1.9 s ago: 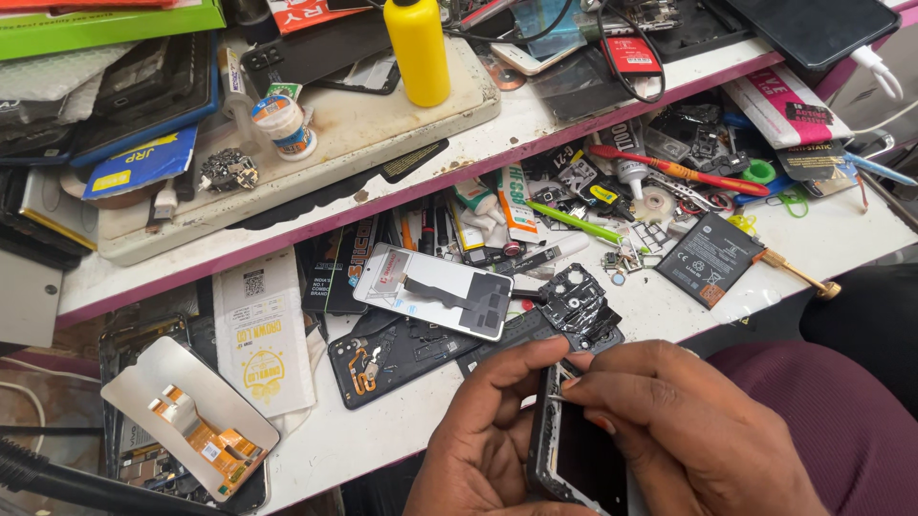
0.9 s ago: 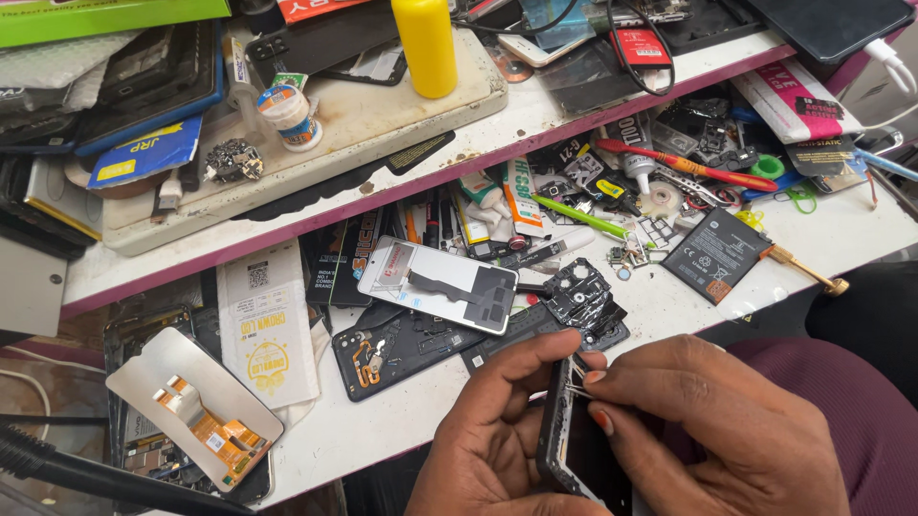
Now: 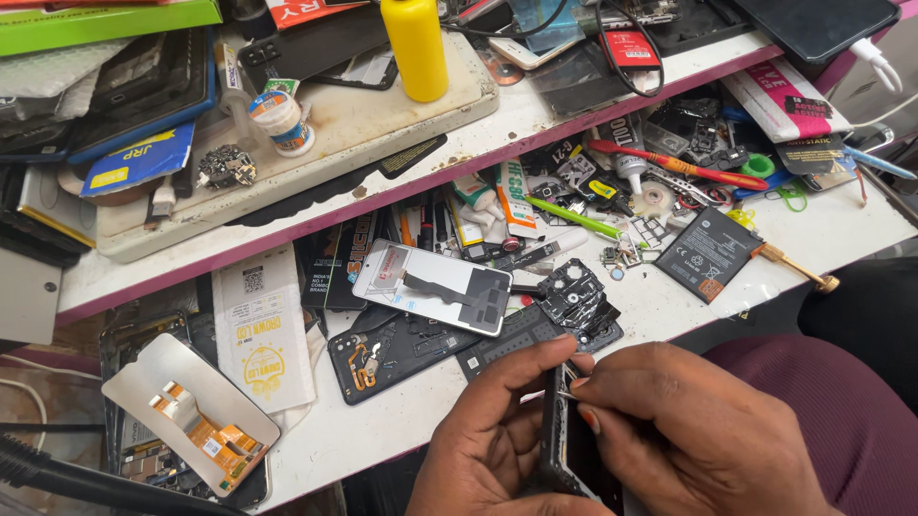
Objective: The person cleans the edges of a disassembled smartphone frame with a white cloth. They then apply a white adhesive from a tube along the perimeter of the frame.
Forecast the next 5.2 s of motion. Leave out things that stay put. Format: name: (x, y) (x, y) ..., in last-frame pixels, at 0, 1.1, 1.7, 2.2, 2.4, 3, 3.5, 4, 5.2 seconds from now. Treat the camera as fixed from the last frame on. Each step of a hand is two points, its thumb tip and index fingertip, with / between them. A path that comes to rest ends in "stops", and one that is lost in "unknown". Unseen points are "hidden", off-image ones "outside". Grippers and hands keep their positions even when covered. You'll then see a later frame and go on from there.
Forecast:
black smartphone frame: (574, 447) (542, 463) (512, 448) (512, 452) (512, 455) (513, 455) (514, 455) (514, 458) (506, 470)
metal tweezers: (571, 384) (774, 403) (591, 445) (594, 447) (596, 441) (600, 441) (610, 449) (608, 454) (688, 406)
left hand: (598, 510)/(563, 345) (541, 443)/(557, 373) (550, 450)/(573, 368) (544, 439)/(573, 380) (539, 436)/(571, 389) (544, 436)/(574, 387) (533, 473)/(573, 389) (533, 469)/(578, 389) (509, 425)/(528, 363)
right hand: (596, 417)/(592, 390) (706, 412)/(683, 375) (601, 469)/(612, 426) (596, 459)/(610, 434) (598, 458)/(606, 443) (604, 447)/(621, 429) (594, 452)/(613, 426) (581, 449)/(599, 427) (644, 384)/(624, 345)

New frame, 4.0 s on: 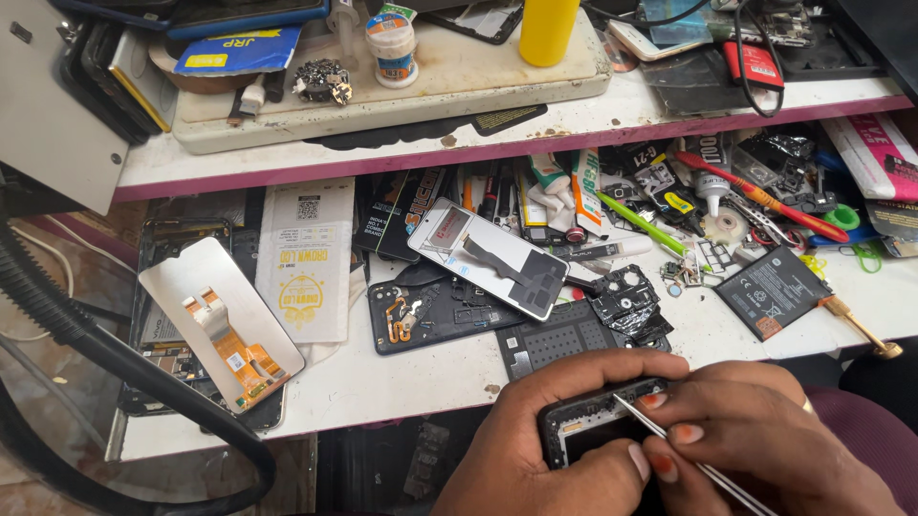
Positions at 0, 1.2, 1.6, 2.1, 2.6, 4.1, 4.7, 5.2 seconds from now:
black smartphone frame: (602, 437) (592, 448) (584, 440) (581, 438) (583, 441) (592, 435) (591, 445) (596, 451)
metal tweezers: (688, 457) (793, 427) (705, 410) (605, 391) (598, 383) (673, 365) (613, 375) (620, 384)
left hand: (631, 452)/(682, 383) (610, 402)/(628, 346) (519, 329)/(601, 337) (511, 333)/(595, 329) (513, 328)/(600, 333) (509, 316)/(608, 327) (525, 311)/(630, 343) (540, 332)/(640, 361)
right hand: (652, 447)/(689, 428) (738, 396)/(731, 351) (689, 413)/(704, 345) (619, 418)/(637, 388) (615, 423)/(622, 392) (694, 378)/(677, 354) (639, 414)/(637, 380) (646, 411)/(643, 389)

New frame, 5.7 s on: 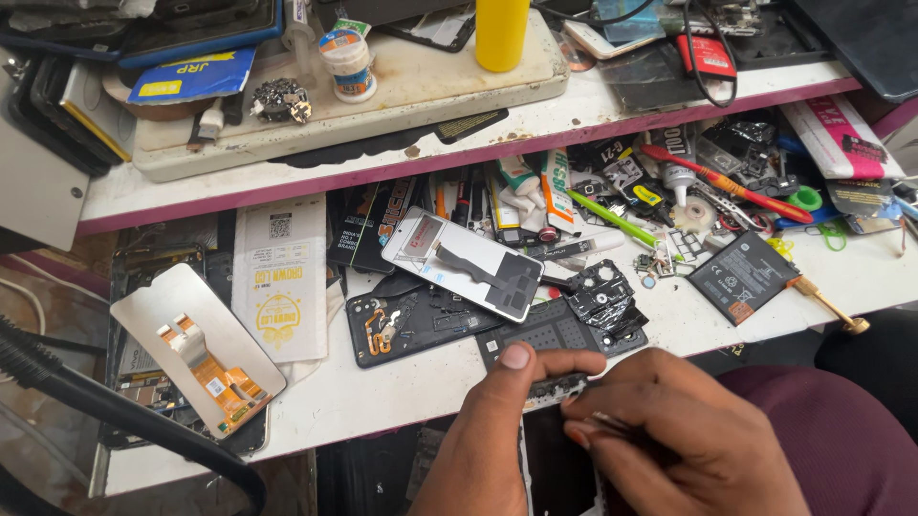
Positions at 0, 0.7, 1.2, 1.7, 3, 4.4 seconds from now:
black smartphone frame: (556, 459) (525, 416) hidden hidden (601, 406) (492, 391)
metal tweezers: (608, 423) hidden hidden hidden (782, 259) (782, 259)
white cloth: (525, 208) (525, 208) (525, 208) (525, 208) (525, 208) (592, 302)
left hand: (512, 353)/(589, 367) (476, 345)/(557, 365) unknown
right hand: (584, 439)/(582, 421) (779, 397)/(788, 365) (718, 383)/(722, 348) (733, 344)/(736, 324) (807, 283)/(789, 280) (628, 273)/(607, 268)

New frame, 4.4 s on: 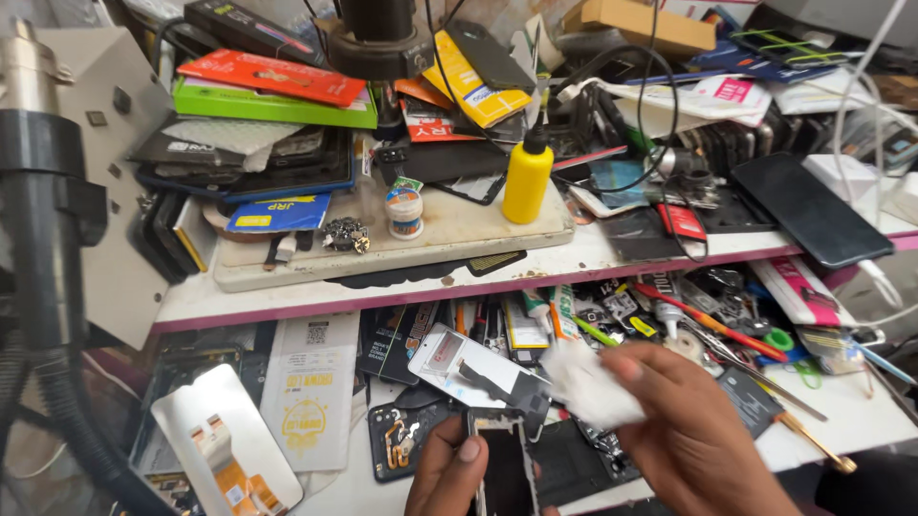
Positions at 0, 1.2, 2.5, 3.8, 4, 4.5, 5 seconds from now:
black smartphone frame: (503, 470) (492, 469) (526, 490) (509, 481) (520, 483) (538, 467) (453, 478)
white cloth: (591, 384) (573, 415) (549, 481) (658, 457) (588, 485) (560, 476) (581, 315)
left hand: (474, 431)/(493, 410) (433, 469)/(469, 434) (522, 481)/(509, 448) (488, 458)/(510, 443) (507, 465)/(516, 452) (531, 481)/(515, 462) (396, 455)/(432, 402)
right hand: (620, 359)/(602, 354) (591, 385)/(594, 400) (551, 457)/(555, 445) (669, 438)/(676, 429) (646, 460)/(648, 443) (586, 493)/(571, 465) (591, 336)/(603, 309)

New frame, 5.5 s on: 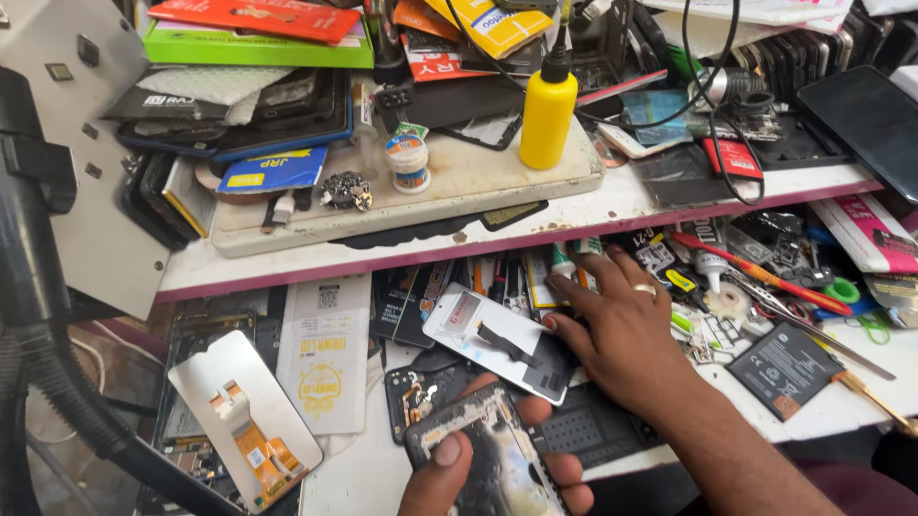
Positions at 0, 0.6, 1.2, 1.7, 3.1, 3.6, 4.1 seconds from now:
black smartphone frame: (488, 462) (493, 459) (459, 469) (475, 471) (490, 497) (492, 491) (499, 497)
white and green adhesive tube: (561, 262) (562, 444) (503, 437) (511, 437) (602, 320) (572, 350) (457, 383)
left hand: (446, 426)/(483, 373) (454, 429)/(504, 389) (445, 419)/(473, 392) (454, 419)/(479, 400) (390, 411)/(500, 370) (394, 408)/(505, 371) (401, 418)/(510, 381)
right hand: (549, 323)/(552, 279) (609, 460)/(604, 462) (539, 444)/(531, 442) (546, 441)/(544, 456) (648, 330)/(624, 350) (589, 379)/(577, 402) (559, 422)/(548, 406)

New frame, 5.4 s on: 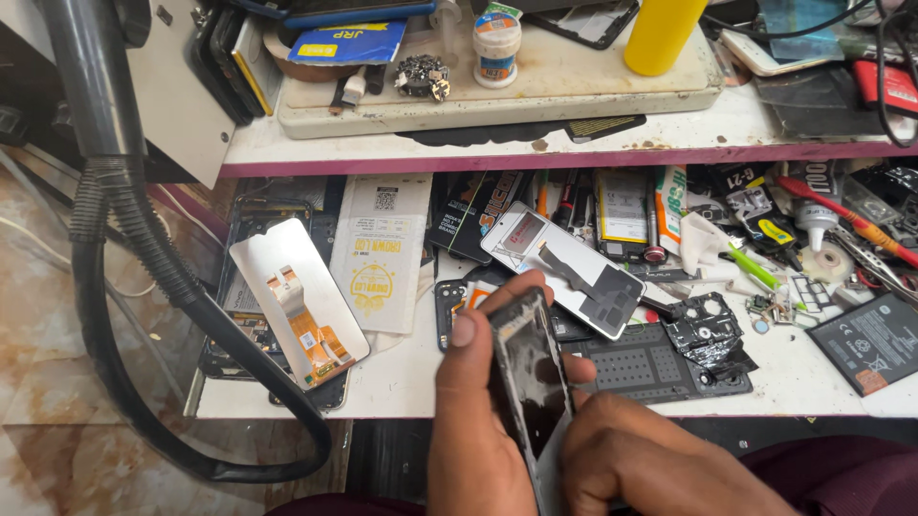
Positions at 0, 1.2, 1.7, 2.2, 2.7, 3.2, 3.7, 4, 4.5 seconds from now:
black smartphone frame: (536, 401) (503, 399) (501, 392) (453, 390) (497, 393) (507, 396) (611, 422) (628, 425) (638, 433)
white and green adhesive tube: (479, 297) (433, 274) (434, 264) (435, 258) (436, 251) (445, 254) (680, 329) (768, 357) (871, 440)
left hand: (454, 314)/(531, 285) (376, 312)/(482, 252) (357, 307)/(474, 245) (301, 310)/(421, 243) (331, 318)/(481, 239) (355, 334)/(506, 243) (512, 325)/(670, 329) (528, 359)/(681, 346) (559, 399)/(623, 333)
right hand: (592, 510)/outside (612, 485)/(621, 478) (612, 467)/(601, 435) (622, 499)/(638, 493) (599, 475)/(573, 371) (635, 431)/(613, 339) (670, 465)/(640, 418) (696, 381)/(694, 359) outside/(805, 319)

